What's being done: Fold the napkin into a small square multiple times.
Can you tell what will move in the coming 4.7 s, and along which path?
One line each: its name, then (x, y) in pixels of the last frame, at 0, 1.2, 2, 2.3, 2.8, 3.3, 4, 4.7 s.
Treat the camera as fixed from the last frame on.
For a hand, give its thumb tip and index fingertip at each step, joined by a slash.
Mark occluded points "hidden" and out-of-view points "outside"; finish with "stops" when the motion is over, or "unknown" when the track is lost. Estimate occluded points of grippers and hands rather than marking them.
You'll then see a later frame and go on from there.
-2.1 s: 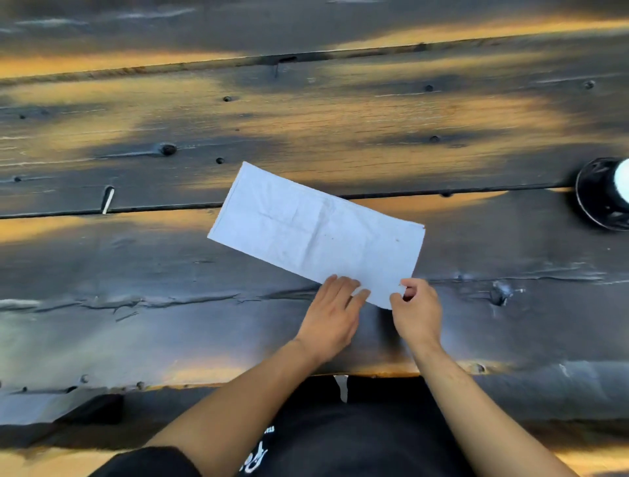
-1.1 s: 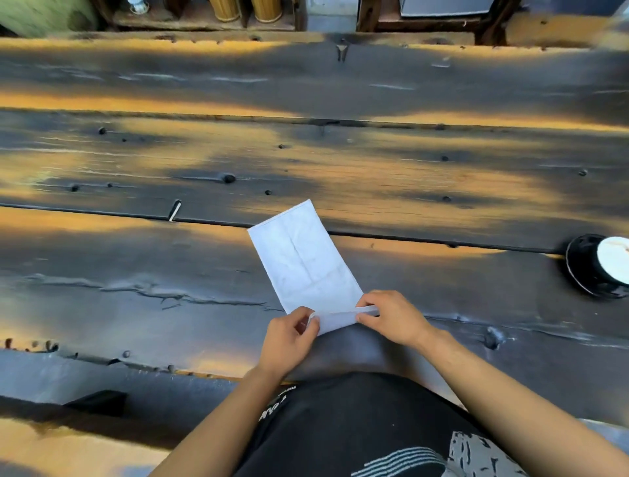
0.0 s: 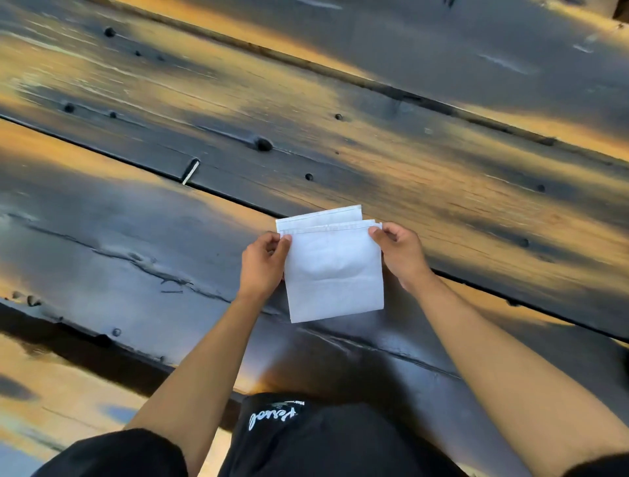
left hand: (286, 236)/(287, 248) (275, 228)/(264, 224) (301, 254)/(282, 224) (303, 253)/(282, 223) (298, 254)/(282, 224) (301, 252)/(282, 223) (301, 253)/(282, 223) (309, 299)/(299, 265)
right hand: (371, 230)/(367, 238) (368, 203)/(373, 211) (326, 240)/(336, 209) (333, 238)/(345, 206) (298, 265)/(307, 238) (328, 274)/(349, 246) (297, 303)/(314, 269) (333, 288)/(350, 259)

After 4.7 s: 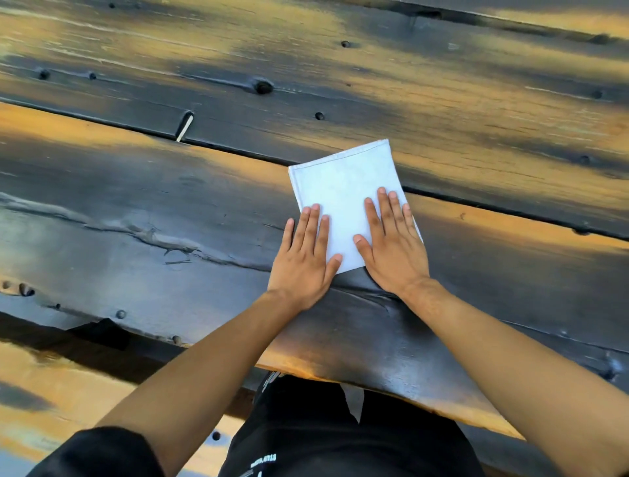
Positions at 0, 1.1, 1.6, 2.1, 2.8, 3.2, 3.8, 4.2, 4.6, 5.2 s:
white cloth napkin: (354, 207) (363, 231) (365, 231) (365, 231) (365, 232) (364, 237) (364, 231) (363, 222) stops
left hand: (336, 252)/(319, 215) (330, 222)/(306, 186) (354, 215)/(330, 176) (324, 218)/(304, 184) (323, 281)/(320, 274) (317, 282)/(316, 281) (307, 214)/(302, 222) (313, 193)/(304, 199) (312, 193)/(300, 196) (378, 241)/(364, 204)
right hand: (362, 237)/(378, 202) (384, 214)/(405, 182) (379, 214)/(402, 178) (404, 223)/(419, 190) (415, 288)/(408, 270) (416, 278)/(413, 273) (419, 217)/(423, 220) (412, 194)/(419, 203) (418, 198)/(426, 197) (396, 227)/(403, 195)

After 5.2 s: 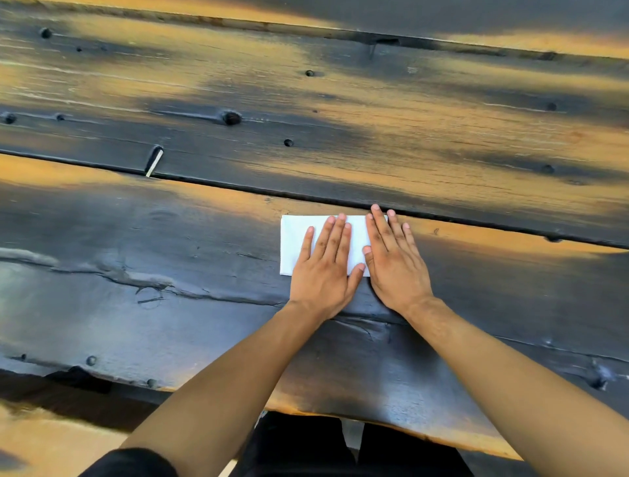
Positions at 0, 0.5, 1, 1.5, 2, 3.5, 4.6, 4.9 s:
white cloth napkin: (334, 245) (335, 245) (338, 245) (348, 252) (360, 272) (363, 253) (361, 249) (363, 247)
left hand: (354, 263)/(337, 226) (338, 252)/(316, 217) (331, 252)/(314, 214) (319, 262)/(312, 227) (349, 325)/(349, 321) (338, 244)/(327, 256) (337, 239)/(322, 267) (338, 234)/(323, 260)
right hand: (371, 247)/(375, 215) (368, 249)/(375, 215) (369, 248)/(374, 214) (382, 263)/(389, 238) (392, 303)/(401, 287) (388, 250)/(396, 271) (382, 230)/(395, 235) (394, 227)/(402, 231)

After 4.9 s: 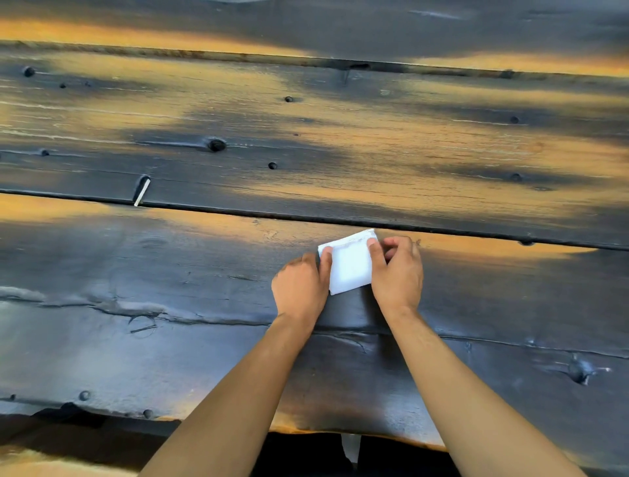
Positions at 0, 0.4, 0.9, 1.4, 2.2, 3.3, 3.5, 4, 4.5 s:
white cloth napkin: (350, 262) (344, 265) (343, 265) (358, 258) (349, 264) (353, 290) (358, 306) (424, 325) (568, 322)
left hand: (325, 251)/(313, 277) (248, 267)/(224, 245) (248, 269)/(228, 244) (248, 270)/(227, 243) (249, 272)/(228, 245) (332, 290)/(329, 293) (336, 306)/(333, 305) (402, 317)/(406, 314) (550, 324)/(539, 318)
right hand: (378, 241)/(386, 244) (336, 246)/(342, 219) (335, 248)/(339, 216) (303, 252)/(307, 217) (326, 244)/(331, 210) (386, 290)/(381, 301) (388, 307)/(386, 315) (452, 336)/(450, 335) (599, 325)/(590, 320)

